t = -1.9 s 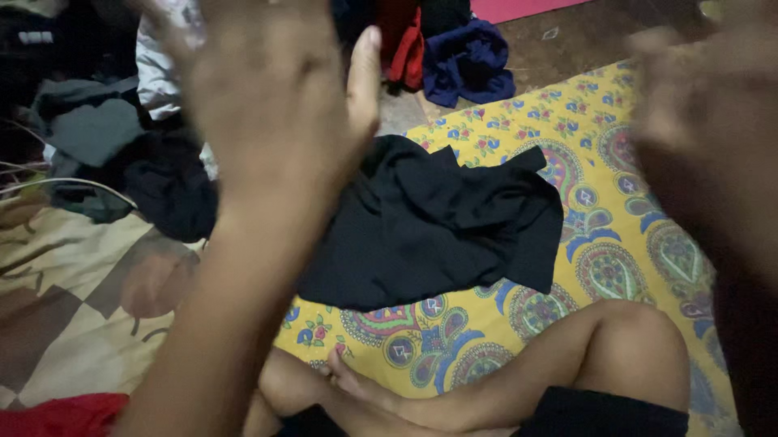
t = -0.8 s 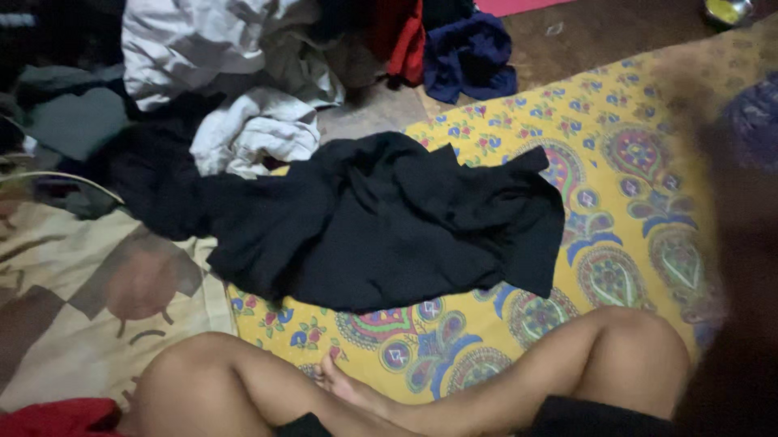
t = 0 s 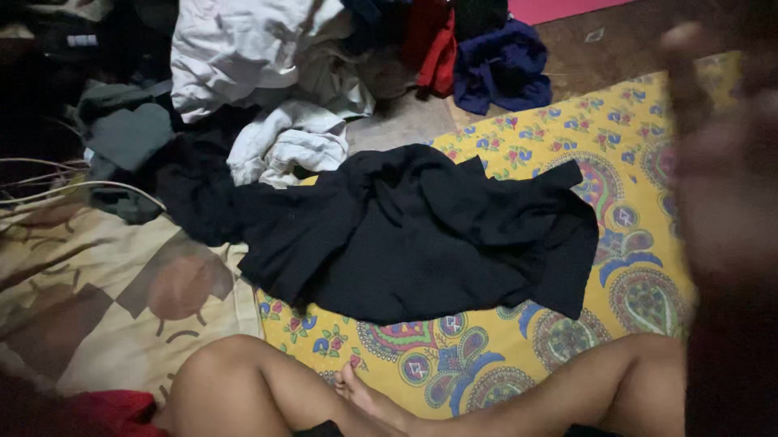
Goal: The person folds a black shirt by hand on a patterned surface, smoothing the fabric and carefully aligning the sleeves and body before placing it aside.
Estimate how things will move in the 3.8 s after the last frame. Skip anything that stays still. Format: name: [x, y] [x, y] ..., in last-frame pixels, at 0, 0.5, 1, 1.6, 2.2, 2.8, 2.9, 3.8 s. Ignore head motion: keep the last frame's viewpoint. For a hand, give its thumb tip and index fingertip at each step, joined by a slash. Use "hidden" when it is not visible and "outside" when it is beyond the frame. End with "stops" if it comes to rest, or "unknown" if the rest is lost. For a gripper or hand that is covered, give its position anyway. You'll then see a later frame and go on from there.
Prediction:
black button-up shirt: [416, 237] [416, 237] [416, 237] [392, 159] [401, 155] [398, 171] [393, 185] [351, 205]
left hand: [347, 65]/outside [427, 188]/[390, 133] [395, 215]/[367, 162] [331, 163]/[318, 136] [333, 203]/[332, 188] [432, 283]/[448, 252] [410, 309]/[441, 279] [422, 302]/[422, 297]
right hand: [497, 123]/[557, 37] [474, 187]/[499, 134] [494, 198]/[519, 158] [575, 183]/[592, 148] [540, 201]/[554, 168] [468, 259]/[451, 239] [472, 257]/[456, 230] [443, 299]/[440, 284]

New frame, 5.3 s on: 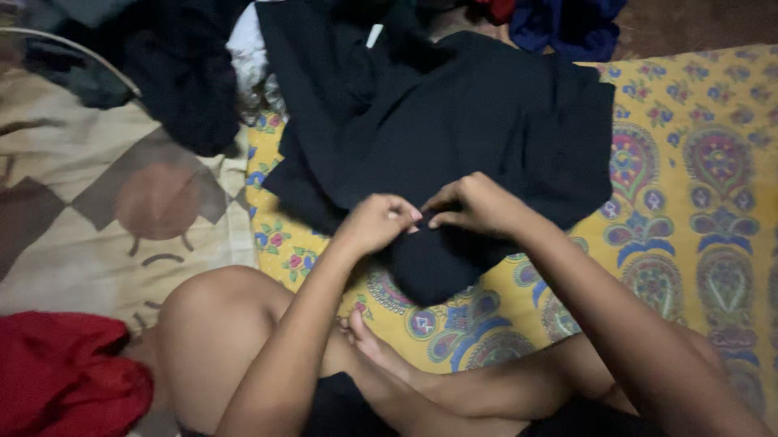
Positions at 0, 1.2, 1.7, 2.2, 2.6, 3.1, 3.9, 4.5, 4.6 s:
black button-up shirt: [440, 143] [443, 156] [450, 151] [461, 147] [459, 150] [460, 147] stops
left hand: [410, 209]/[411, 213] [345, 146]/[335, 136] [437, 228]/[441, 216] [444, 232]/[443, 219] [444, 228]/[440, 213] [447, 224]/[445, 207] [438, 218]/[436, 174] [438, 205]/[434, 171] [440, 205]/[435, 171]
right hand: [434, 229]/[425, 209] [467, 256]/[457, 248] [452, 236]/[448, 226] [465, 221]/[460, 213] [461, 224]/[457, 213] [468, 215]/[471, 205] [454, 210]/[450, 197] [457, 202]/[450, 202] [459, 203]/[450, 204]

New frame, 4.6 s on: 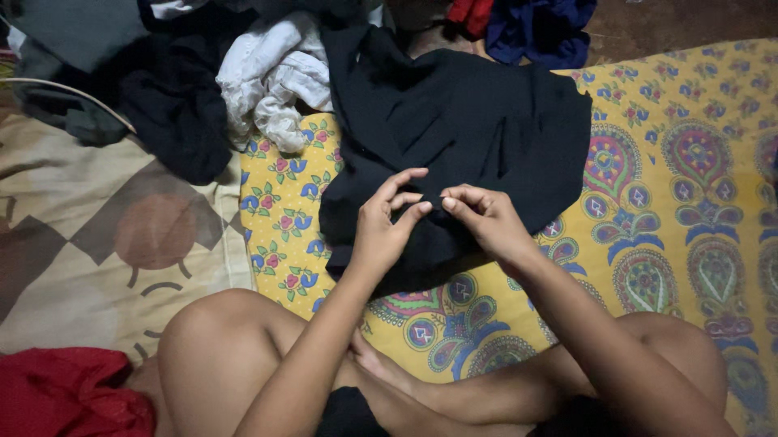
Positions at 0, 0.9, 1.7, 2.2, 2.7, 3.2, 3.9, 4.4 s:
black button-up shirt: [447, 148] [448, 161] stops
left hand: [428, 207]/[420, 174] [419, 240]/[400, 252] [416, 250]/[416, 245] [428, 218]/[428, 204] [440, 221]/[440, 213] [440, 214]/[441, 208] stops
right hand: [446, 204]/[438, 205] [457, 248]/[454, 239] [472, 224]/[462, 217] [466, 227]/[460, 217] [464, 215]/[464, 205] [464, 214]/[462, 206] [456, 210]/[452, 197] [459, 209]/[452, 202]

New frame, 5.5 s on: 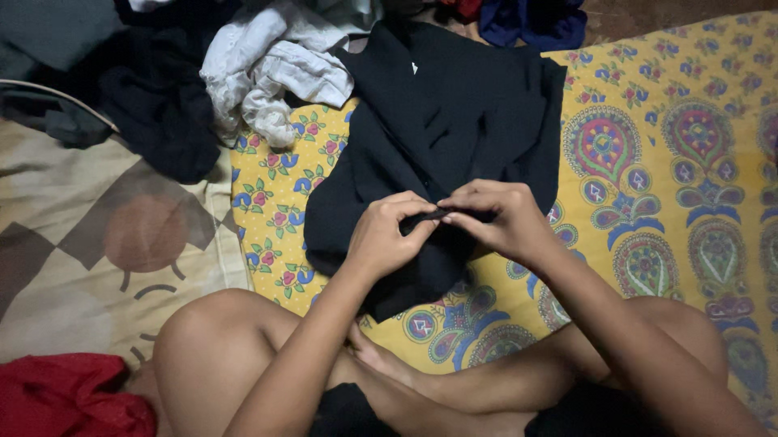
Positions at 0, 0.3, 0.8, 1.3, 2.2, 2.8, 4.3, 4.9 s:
black button-up shirt: [438, 155] [437, 155] [434, 155] [433, 159] [433, 164] [437, 169] [423, 166] [424, 165]
left hand: [434, 219]/[435, 209] [431, 214]/[428, 208] [435, 216]/[433, 208] [438, 232]/[427, 210] [401, 259]/[405, 240] [409, 231]/[396, 221] [427, 194]/[429, 184] [430, 199]/[435, 183]
right hand: [450, 218]/[443, 201] [450, 211]/[443, 201] [451, 203]/[440, 205] [446, 206]/[442, 213] [444, 258]/[443, 246] [469, 222]/[452, 212] [453, 190]/[448, 182] [448, 196]/[449, 188]

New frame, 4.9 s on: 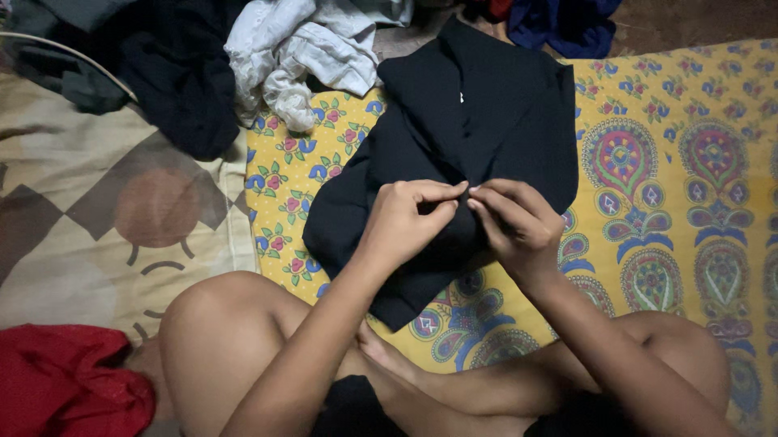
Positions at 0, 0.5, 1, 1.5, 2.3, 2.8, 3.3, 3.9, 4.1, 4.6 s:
black button-up shirt: [452, 165] [452, 166] [451, 165] [453, 168] [459, 174] [456, 174] [456, 179] [445, 176] stops
left hand: [455, 200]/[461, 185] [455, 201]/[459, 189] [455, 201]/[460, 194] [449, 195]/[450, 190] [447, 209]/[441, 207] [442, 201]/[447, 199] [440, 197]/[427, 197] [407, 185]/[390, 180] [415, 189]/[400, 191] [425, 181]/[418, 176]
right hand: [473, 199]/[477, 191] [466, 195]/[470, 183] [479, 195]/[476, 184] [474, 199]/[471, 190] [480, 213]/[468, 206] [465, 215]/[473, 203] [451, 249]/[454, 244] [466, 218]/[440, 191] [478, 210]/[464, 199] [509, 202]/[486, 174]

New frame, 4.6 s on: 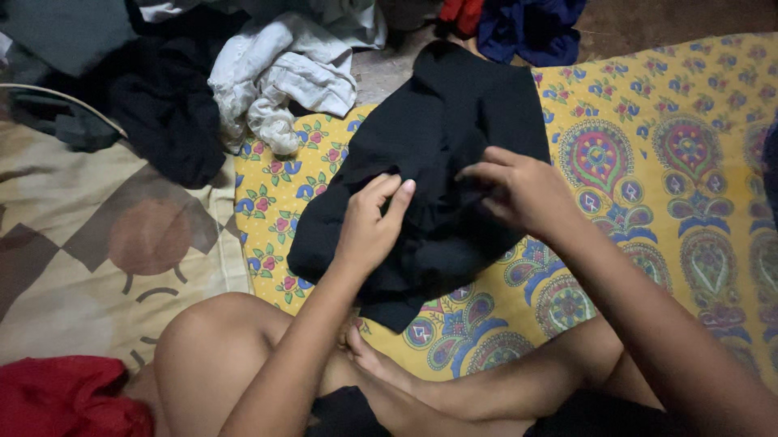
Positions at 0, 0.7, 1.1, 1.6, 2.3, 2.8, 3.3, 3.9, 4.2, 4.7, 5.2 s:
left hand: [407, 187]/[401, 184] [401, 184]/[390, 190] [437, 205]/[433, 195] [416, 220]/[427, 216] [433, 241]/[442, 220] [430, 212]/[433, 189] [432, 208]/[438, 200] [436, 204]/[437, 200] [428, 207]/[429, 196] [420, 194]/[418, 196] [428, 195]/[429, 194]
right hand: [491, 201]/[466, 176] [507, 183]/[495, 173] [464, 201]/[454, 187] [478, 203]/[476, 208] [455, 238]/[435, 198] [473, 219]/[459, 211] [454, 211]/[453, 201] [452, 203]/[445, 189] [447, 203]/[443, 193] [454, 197]/[454, 187] [446, 196]/[446, 184]

